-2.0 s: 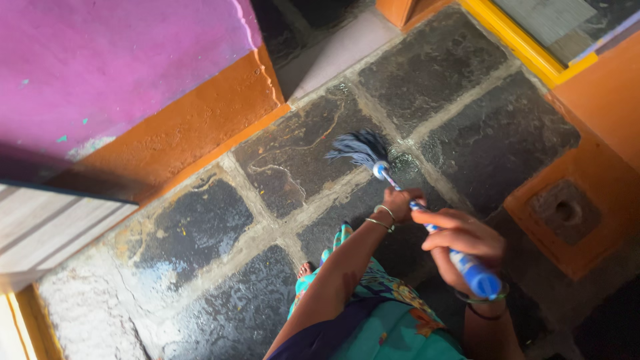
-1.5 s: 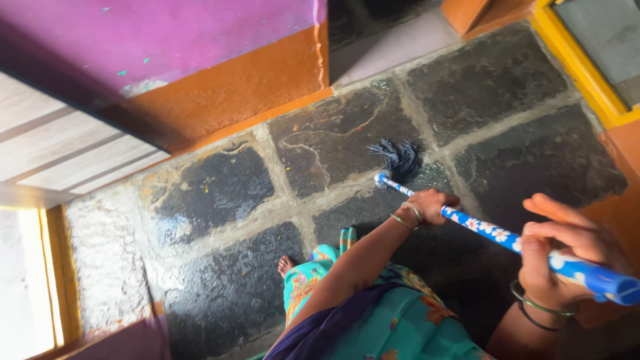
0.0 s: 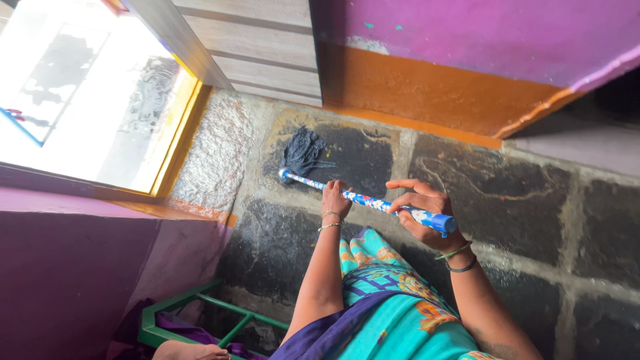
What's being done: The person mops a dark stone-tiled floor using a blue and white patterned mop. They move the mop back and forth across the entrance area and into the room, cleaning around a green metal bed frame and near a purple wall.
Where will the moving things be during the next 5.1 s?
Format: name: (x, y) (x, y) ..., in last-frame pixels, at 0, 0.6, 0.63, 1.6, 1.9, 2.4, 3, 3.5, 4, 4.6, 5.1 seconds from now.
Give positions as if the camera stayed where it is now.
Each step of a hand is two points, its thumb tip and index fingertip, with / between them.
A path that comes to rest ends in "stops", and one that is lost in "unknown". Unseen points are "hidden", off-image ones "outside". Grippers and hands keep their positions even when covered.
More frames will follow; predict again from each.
blue and white floral-handled string mop: (357, 198) (392, 149) (395, 145) (412, 193) (406, 208) (427, 235) (407, 321) (413, 270) (382, 201) (361, 209) (408, 257)
left hand: (352, 189)/(345, 185) (392, 141)/(387, 138) (398, 140)/(393, 137) (415, 204)/(416, 199) (407, 211)/(407, 196) (433, 234)/(439, 225) (392, 323)/(398, 323) (409, 275)/(413, 273) (382, 201)/(379, 197) (351, 206)/(355, 206) (403, 260)/(412, 261)
right hand: (404, 214)/(395, 210) (447, 159)/(455, 157) (452, 158)/(461, 158) (453, 219)/(443, 210) (448, 244)/(441, 238) (425, 294)/(421, 293) outside (452, 343)/(460, 348) (428, 243)/(430, 234) (420, 251)/(421, 243) (496, 353)/(504, 353)

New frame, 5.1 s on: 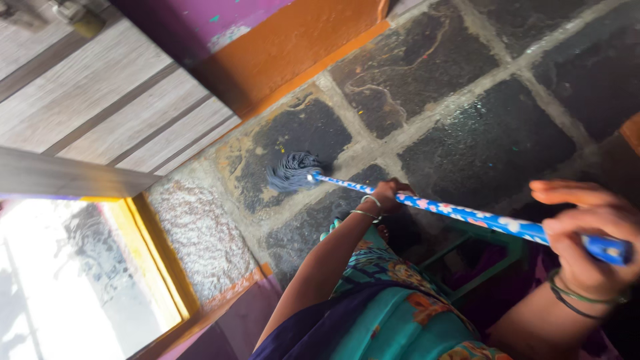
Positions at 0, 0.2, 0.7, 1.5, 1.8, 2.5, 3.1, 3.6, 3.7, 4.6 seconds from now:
blue and white floral-handled string mop: (412, 201) (440, 190) (429, 136) (391, 103) (399, 86) (557, 54) (576, 77) (600, 78) (582, 73) (459, 31)
left hand: (407, 201)/(414, 195) (440, 191)/(446, 179) (426, 129)/(431, 123) (396, 113)/(394, 113) (398, 84)/(397, 82) (535, 75)/(537, 64) (529, 95)/(546, 87) (565, 97)/(567, 93) (549, 91)/(548, 90) (440, 59)/(446, 56)
right hand: (548, 226)/(554, 221) (569, 228)/(585, 237) (497, 198)/(497, 211) (415, 99)/(405, 96) (405, 88)/(416, 89) (613, 50)/(622, 51) outside outside outside outside

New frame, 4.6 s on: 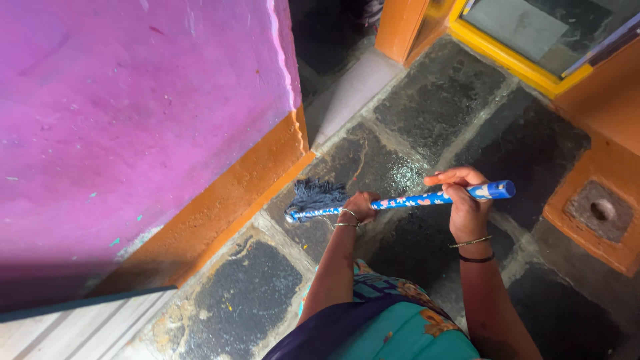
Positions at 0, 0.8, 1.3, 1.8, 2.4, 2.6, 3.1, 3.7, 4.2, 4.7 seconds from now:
blue and white floral-handled string mop: (382, 204) (405, 186) (471, 136) (546, 135) (534, 144) (533, 128) (504, 21) outside (430, 5) (451, 81)
left hand: (375, 209)/(380, 204) (387, 195)/(393, 188) (441, 148)/(439, 126) (515, 152)/(515, 140) (493, 162)/(502, 151) (492, 154)/(504, 145) (482, 46)/(484, 42) (422, 27)/(416, 21) (410, 30)/(404, 37) (416, 107)/(415, 103)
right hand: (450, 187)/(444, 180) (482, 159)/(486, 153) (575, 109)/(591, 106) outside (623, 117)/(635, 125) (637, 87)/(639, 95) outside outside outside (567, 14)/(564, 13)

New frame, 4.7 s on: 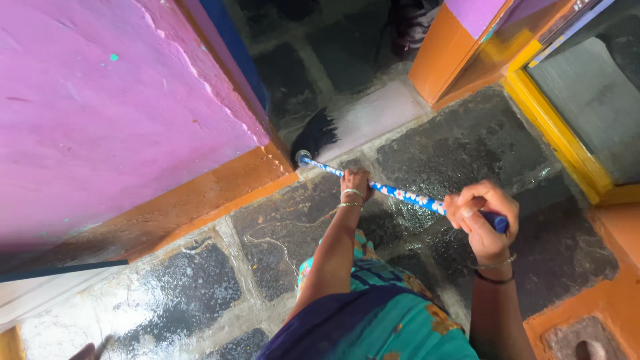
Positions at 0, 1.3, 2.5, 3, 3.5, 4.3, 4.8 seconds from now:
blue and white floral-handled string mop: (382, 189) (316, 284) outside outside outside outside outside
left hand: (368, 183)/(370, 178) (333, 265)/(324, 258) outside/(307, 358) outside outside outside outside
right hand: (468, 206)/(466, 204) (359, 353)/(354, 348) outside outside outside outside outside

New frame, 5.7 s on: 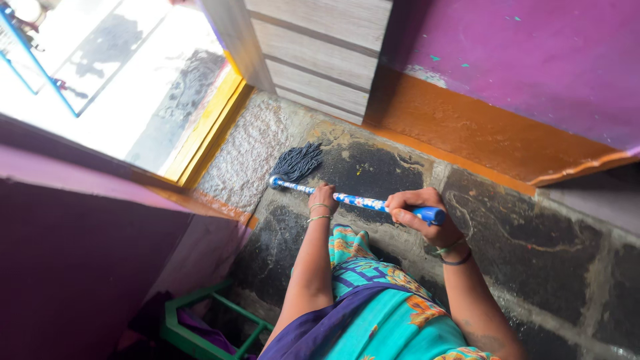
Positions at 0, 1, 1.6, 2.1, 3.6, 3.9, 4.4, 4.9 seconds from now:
blue and white floral-handled string mop: (346, 199) (520, 237) (481, 211) (372, 137) (298, 110) (305, 119) (314, 123) (309, 158)
left hand: (336, 196)/(335, 194) (508, 239)/(505, 232) (478, 222)/(478, 218) (380, 147)/(378, 142) (298, 120)/(302, 133) (308, 137)/(309, 139) (320, 136)/(319, 143) (319, 169)/(318, 169)
right hand: (396, 214)/(397, 216) (604, 295)/(603, 290) (522, 216)/(527, 209) (379, 135)/(384, 133) (315, 54)/(317, 58) (320, 62)/(323, 68) (328, 56)/(334, 66) (314, 87)/(316, 95)

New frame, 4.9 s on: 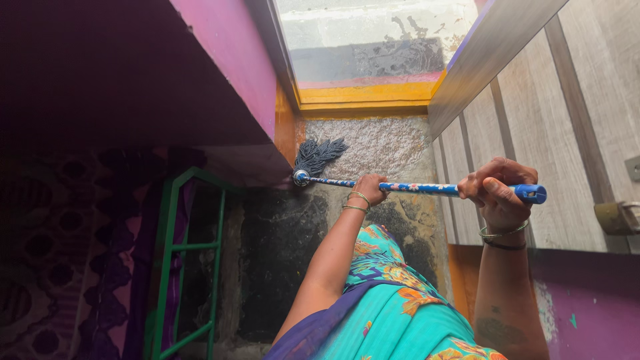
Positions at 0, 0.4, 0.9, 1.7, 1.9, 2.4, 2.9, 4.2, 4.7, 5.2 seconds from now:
blue and white floral-handled string mop: (394, 187) (382, 201) (405, 213) (502, 288) (457, 285) (352, 296) (358, 285) (395, 295) (364, 301) (437, 309)
left hand: (386, 190)/(385, 188) (377, 203)/(374, 197) (392, 207)/(391, 206) (481, 267)/(474, 266) (431, 252)/(430, 255) (339, 262)/(334, 265) (351, 252)/(346, 253) (383, 255)/(380, 262) (353, 268)/(346, 271) (422, 266)/(416, 268)
right hand: (493, 182)/(482, 184) (473, 194)/(461, 195) (511, 228)/(497, 227) outside outside outside/(423, 353) (438, 342)/(431, 331) outside outside/(430, 359) outside

